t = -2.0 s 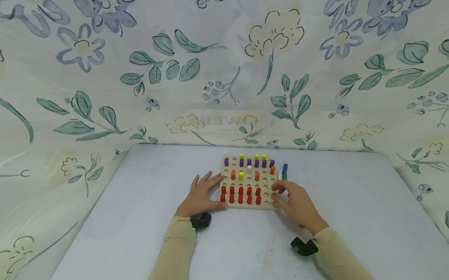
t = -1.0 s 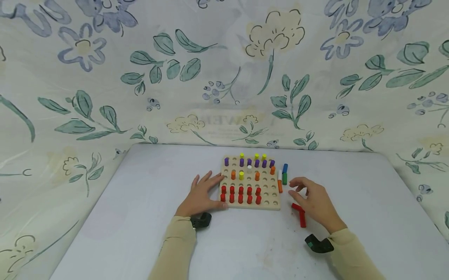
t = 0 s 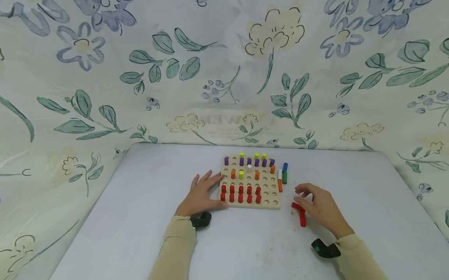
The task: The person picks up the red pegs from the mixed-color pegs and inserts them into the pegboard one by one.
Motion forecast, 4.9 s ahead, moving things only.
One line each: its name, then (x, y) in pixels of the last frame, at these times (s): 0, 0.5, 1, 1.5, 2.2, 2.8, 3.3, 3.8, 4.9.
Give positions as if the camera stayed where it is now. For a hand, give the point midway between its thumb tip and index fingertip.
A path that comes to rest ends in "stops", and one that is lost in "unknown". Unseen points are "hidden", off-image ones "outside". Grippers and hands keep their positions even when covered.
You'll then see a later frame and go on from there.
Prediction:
red wooden peg: (297, 207) (297, 207) (297, 207) (298, 206) (297, 203) (297, 199) (296, 196) (294, 193) (284, 186)
right hand: (282, 193) (282, 198) (280, 200) (280, 204) (280, 203) (279, 199) (279, 196) (277, 192) (268, 187)

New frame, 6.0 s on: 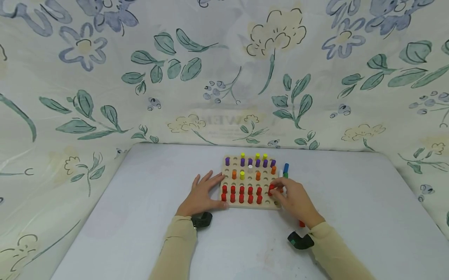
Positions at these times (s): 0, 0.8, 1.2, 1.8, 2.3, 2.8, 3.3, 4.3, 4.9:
right hand: (259, 187) (257, 189) (256, 190) (256, 191) (257, 190) (263, 190) (270, 190) (284, 198) (287, 206)

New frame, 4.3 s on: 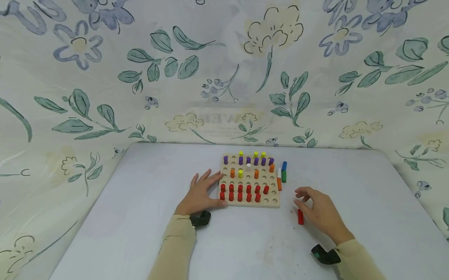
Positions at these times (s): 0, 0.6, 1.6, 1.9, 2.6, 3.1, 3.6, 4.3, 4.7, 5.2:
red wooden peg: (300, 217) (300, 217) (300, 217) (300, 217) (300, 215) (299, 212) (298, 207) (295, 202) (291, 198) (287, 196)
right hand: (282, 196) (286, 204) (286, 211) (286, 212) (286, 211) (285, 207) (286, 203) (282, 197) (279, 195) (275, 194)

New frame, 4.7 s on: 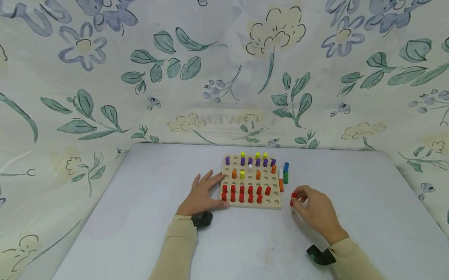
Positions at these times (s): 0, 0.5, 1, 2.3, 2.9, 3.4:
red wooden peg: (293, 199) (289, 197) (284, 197) (273, 197) (270, 199) (269, 200)
right hand: (281, 196) (277, 194) (273, 194) (261, 196) (259, 197) (257, 198)

